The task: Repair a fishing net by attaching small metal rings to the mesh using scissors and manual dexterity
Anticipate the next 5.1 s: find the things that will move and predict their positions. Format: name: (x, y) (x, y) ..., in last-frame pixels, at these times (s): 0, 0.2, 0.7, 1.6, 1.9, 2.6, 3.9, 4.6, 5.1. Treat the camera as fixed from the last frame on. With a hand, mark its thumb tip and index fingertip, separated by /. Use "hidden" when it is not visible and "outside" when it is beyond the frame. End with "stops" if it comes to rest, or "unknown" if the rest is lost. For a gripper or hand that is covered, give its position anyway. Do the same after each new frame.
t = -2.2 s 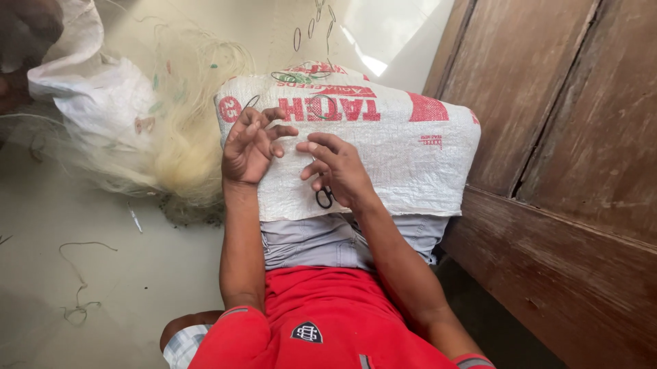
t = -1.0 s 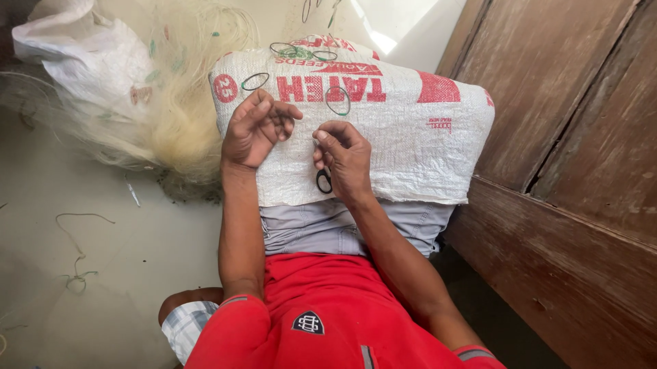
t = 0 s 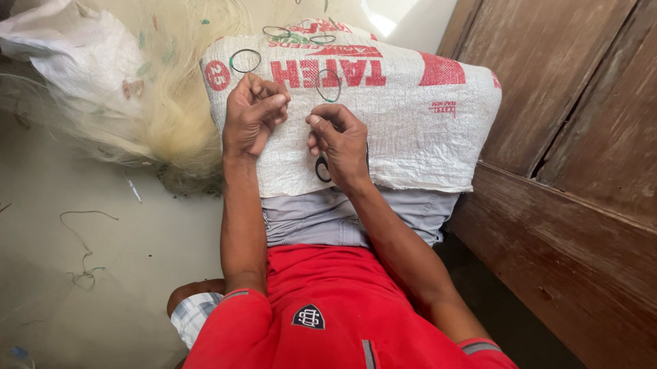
small metal ring with green tie: (244, 60) (246, 62) (241, 62) (239, 70) (241, 69) (245, 71) (249, 76) (247, 75) (259, 78)
small metal ring with green tie: (328, 85) (330, 86) (305, 69) (303, 75) (313, 93) (315, 96) (314, 87) (315, 81) (321, 81)
left hand: (280, 98)/(254, 90) (276, 100)/(250, 91) (250, 98)/(239, 93) (252, 103)/(238, 98) (256, 102)/(243, 98) (259, 104)/(246, 97) (272, 107)/(255, 104) (271, 107)/(253, 104) (284, 115)/(269, 108)
right hand: (313, 117)/(315, 113) (315, 115)/(316, 110) (384, 155)/(382, 150) (305, 101)/(296, 87) (308, 132)/(306, 114) (311, 136)/(316, 121) (337, 183)/(338, 165) (326, 184)/(329, 158) (313, 190)/(302, 161)

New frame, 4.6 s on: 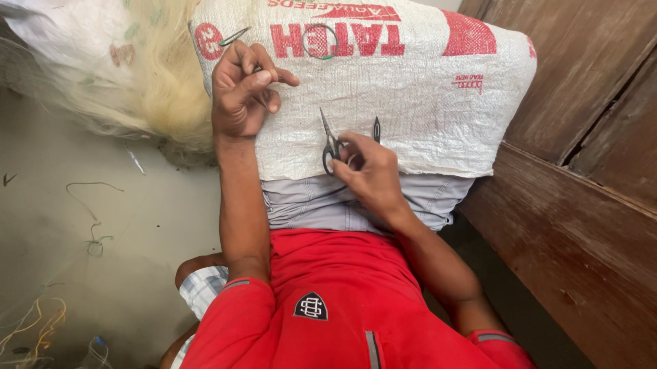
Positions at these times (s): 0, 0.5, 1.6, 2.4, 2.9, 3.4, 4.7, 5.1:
black-handled scissors: (332, 145) (321, 145) (325, 129) (319, 126) (319, 125) (318, 124) (314, 126) (312, 127)
small metal ring with green tie: (235, 36) (251, 38) (252, 40) (254, 44) stops
left hand: (266, 76)/(246, 72) (283, 85)/(264, 76) (283, 85)/(265, 77) (287, 92)/(266, 84) (289, 95)/(267, 87) (291, 95)/(268, 87) (288, 99)/(267, 92) (289, 100)/(265, 90)
right hand: (333, 164)/(337, 133) (318, 174)/(305, 139) (324, 151)/(298, 130) (318, 141)/(297, 126) (318, 140)/(300, 124) (315, 141)/(299, 124) (313, 144)/(298, 126) (308, 149)/(298, 126)

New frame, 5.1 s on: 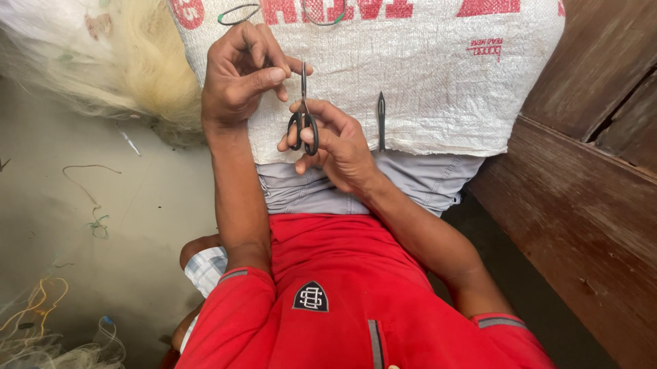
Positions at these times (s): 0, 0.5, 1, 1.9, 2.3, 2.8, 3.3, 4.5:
small metal ring with green tie: (238, 13) (238, 15) (239, 17) (238, 19) (238, 18) (241, 21) (240, 22) (243, 27)
small metal ring with green tie: (323, 8) (325, 10) (327, 12) (328, 15) (330, 16) (328, 17) (329, 19) (326, 23)
left hand: (281, 76)/(253, 65) (280, 76)/(252, 68) (278, 78)/(253, 70) (278, 81)/(252, 73) (276, 81)/(251, 73) (279, 82)/(254, 74) (278, 86)/(251, 78) (279, 91)/(249, 84)
right hand: (305, 132)/(293, 105) (305, 133)/(293, 107) (308, 132)/(293, 109) (309, 134)/(294, 111) (306, 138)/(296, 112) (316, 130)/(298, 112) (319, 130)/(301, 112) (325, 125)/(299, 112)

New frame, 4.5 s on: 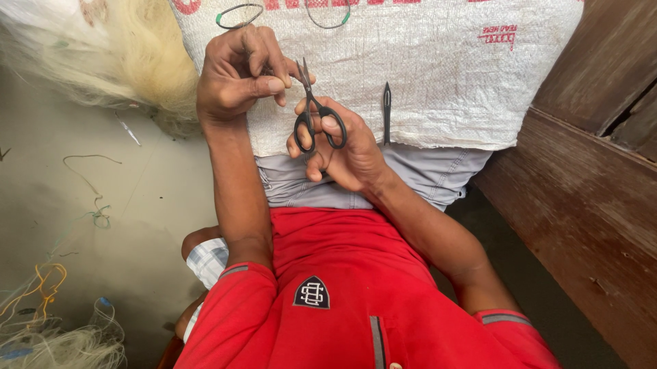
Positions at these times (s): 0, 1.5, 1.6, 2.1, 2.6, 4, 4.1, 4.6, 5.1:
black-handled scissors: (313, 108) (344, 122) (342, 124) (330, 101) (330, 71) (316, 66) (314, 68) (309, 72) (306, 73)
small metal ring with green tie: (239, 15) (221, 8) (217, 7) (211, 6) (223, 3) outside outside (235, 3) (236, 5)
left hand: (278, 84)/(246, 76) (271, 62)/(252, 48) (270, 60)/(245, 45) (259, 59)/(237, 43) (257, 70)/(235, 51) (260, 68)/(238, 50) (261, 68)/(241, 50) (269, 73)/(249, 55) (269, 74)/(248, 54)
right hand: (325, 120)/(299, 106) (340, 146)/(337, 109) (340, 148)/(335, 110) (335, 113)/(341, 84) (343, 78)/(335, 48) (325, 72)/(317, 47) (321, 72)/(314, 50) (318, 77)/(308, 53) (319, 78)/(309, 55)

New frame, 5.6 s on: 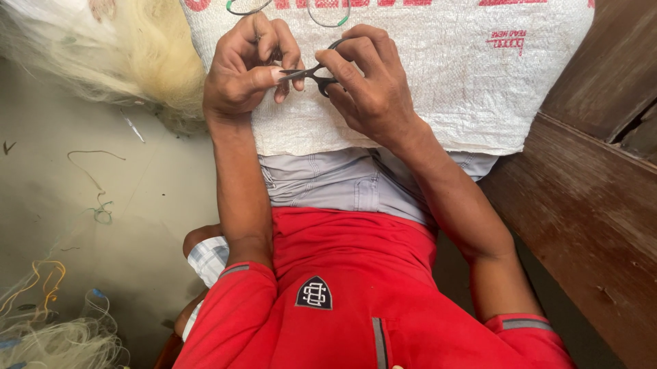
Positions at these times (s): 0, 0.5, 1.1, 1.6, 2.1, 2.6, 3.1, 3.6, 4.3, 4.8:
black-handled scissors: (314, 72) (313, 73) (315, 73) (315, 73) (315, 75) (333, 69) (362, 84) (336, 81) (330, 48) (328, 49)
small metal ring with green tie: (248, 4) (247, 6) (247, 8) (249, 8) (249, 4) (241, 3) outside outside (216, 2) (217, 4)
left hand: (279, 74)/(262, 54) (278, 72)/(259, 52) (279, 72)/(260, 52) (280, 72)/(262, 52) (279, 74)/(261, 54) (279, 64)/(258, 49) (273, 49)/(254, 33) (272, 51)/(250, 35) (272, 55)/(249, 37) (274, 58)/(252, 40)
right hand: (326, 78)/(317, 55) (326, 78)/(317, 57) (328, 79)/(317, 56) (327, 79)/(319, 58) (330, 80)/(319, 62) (331, 78)/(337, 47) (352, 106)/(359, 63) (343, 89)/(340, 65) (340, 44)/(331, 36) (339, 44)/(328, 37)

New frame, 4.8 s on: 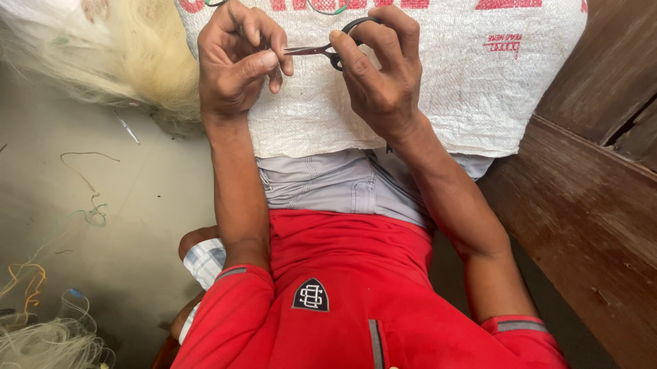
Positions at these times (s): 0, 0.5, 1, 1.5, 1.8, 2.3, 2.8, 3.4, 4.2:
black-handled scissors: (327, 49) (324, 53) (323, 55) (324, 56) (324, 57) (350, 51) (368, 104) (338, 28) (371, 37)
small metal ring with green tie: (216, 2) (216, 3) (216, 3) (216, 4) (218, 2) outside outside outside outside
small metal ring with green tie: (328, 5) (329, 7) (329, 9) (327, 6) (326, 5) outside outside outside (352, 4)
left hand: (273, 58)/(251, 39) (277, 58)/(253, 39) (277, 60)/(252, 42) (280, 60)/(253, 44) (283, 59)/(252, 43) (281, 57)/(253, 44) (272, 49)/(258, 30) (252, 49)/(241, 29) (262, 49)/(233, 31)
right hand: (338, 45)/(327, 37) (333, 47)/(324, 40) (331, 52)/(324, 42) (330, 54)/(324, 41) (331, 57)/(326, 41) (350, 56)/(352, 36) (368, 114)/(375, 93) (332, 48)/(331, 0) (359, 67)/(367, 19)

